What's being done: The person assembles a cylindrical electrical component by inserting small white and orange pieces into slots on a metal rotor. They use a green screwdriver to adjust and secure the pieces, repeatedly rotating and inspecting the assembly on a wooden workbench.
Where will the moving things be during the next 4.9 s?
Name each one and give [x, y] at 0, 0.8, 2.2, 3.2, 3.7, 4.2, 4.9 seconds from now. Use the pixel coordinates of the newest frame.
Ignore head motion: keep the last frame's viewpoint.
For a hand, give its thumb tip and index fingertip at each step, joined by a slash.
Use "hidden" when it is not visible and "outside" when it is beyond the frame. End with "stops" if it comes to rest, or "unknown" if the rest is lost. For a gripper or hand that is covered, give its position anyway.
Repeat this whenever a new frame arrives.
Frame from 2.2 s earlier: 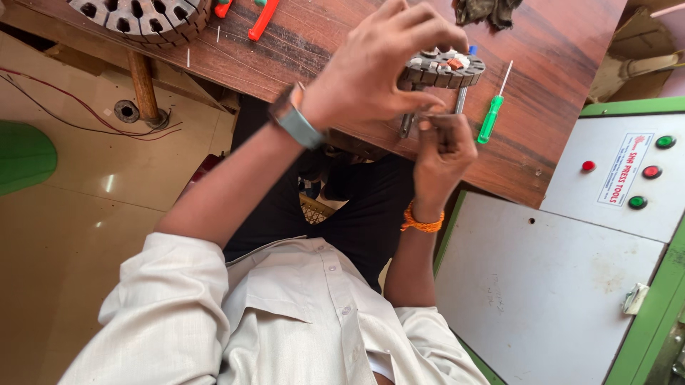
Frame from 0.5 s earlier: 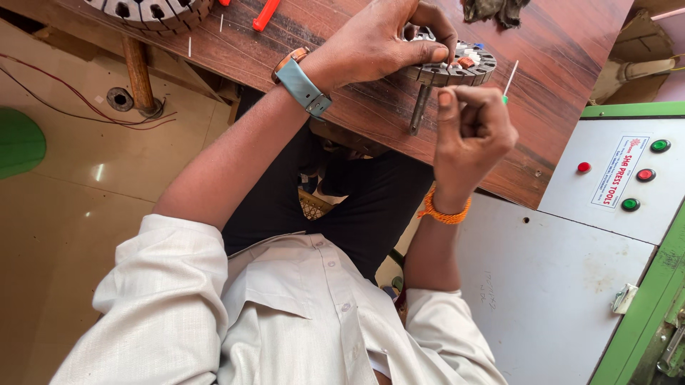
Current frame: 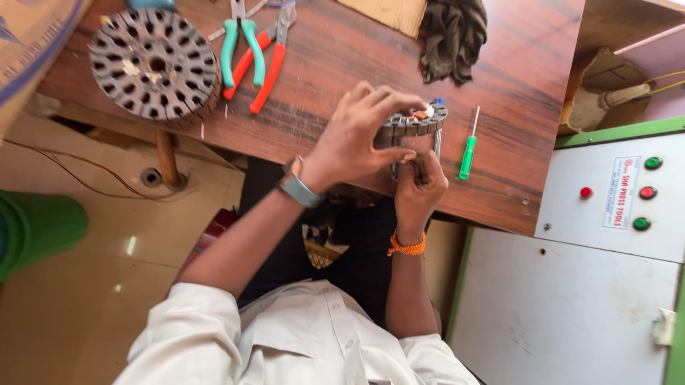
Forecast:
slotted metal rotor with shaft and copper winding: [412, 119] [395, 113] [395, 119] [401, 114] [406, 115] [405, 118] [400, 116]
left hand: [407, 149]/[416, 108] [388, 126]/[397, 102] [394, 120]/[386, 50] [407, 134]/[404, 98] [397, 130]/[408, 106] [399, 132]/[405, 109] [407, 118]/[381, 51]
right hand: [406, 152]/[405, 162] [391, 148]/[389, 150] [407, 80]/[403, 81] [393, 158]/[397, 162] [435, 130]/[435, 128] [428, 107]/[432, 105] [405, 72]/[412, 72]

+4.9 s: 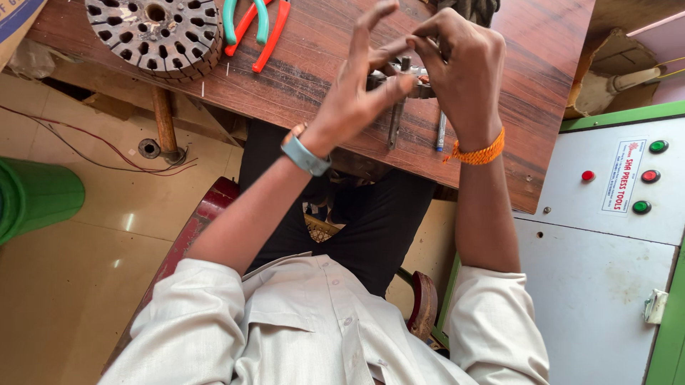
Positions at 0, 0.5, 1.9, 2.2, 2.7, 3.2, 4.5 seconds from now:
left hand: [414, 85]/[390, 10] [409, 73]/[409, 57] [403, 100]/[418, 75] [411, 109]/[416, 67] [414, 78]/[423, 27] [413, 76]/[422, 59] [406, 100]/[414, 70]
right hand: [414, 36]/[421, 37] [408, 110]/[413, 117] [441, 62]/[447, 65] [435, 34]/[436, 35] [421, 82]/[426, 87] [417, 115]/[425, 121] [445, 67]/[447, 70]

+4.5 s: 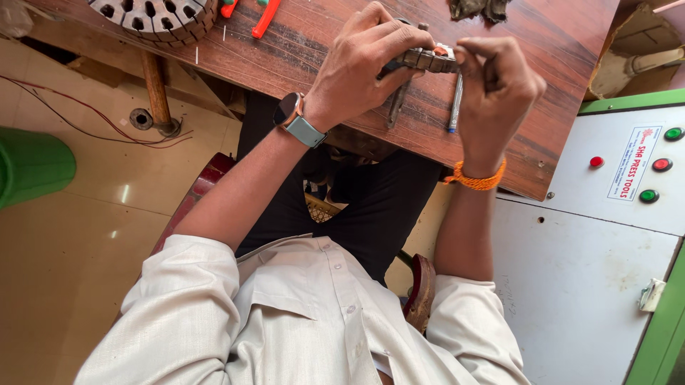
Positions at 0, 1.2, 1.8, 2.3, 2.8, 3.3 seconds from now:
left hand: [418, 75]/[430, 42] [433, 42]/[440, 13] [431, 77]/[439, 40] [425, 70]/[433, 37] [435, 76]/[428, 17] [429, 43]/[438, 14]
right hand: [464, 39]/[466, 42] [423, 92]/[430, 101] [435, 112]/[441, 110] [460, 49]/[468, 55] [449, 6]/[455, 6] [427, 74]/[438, 81]

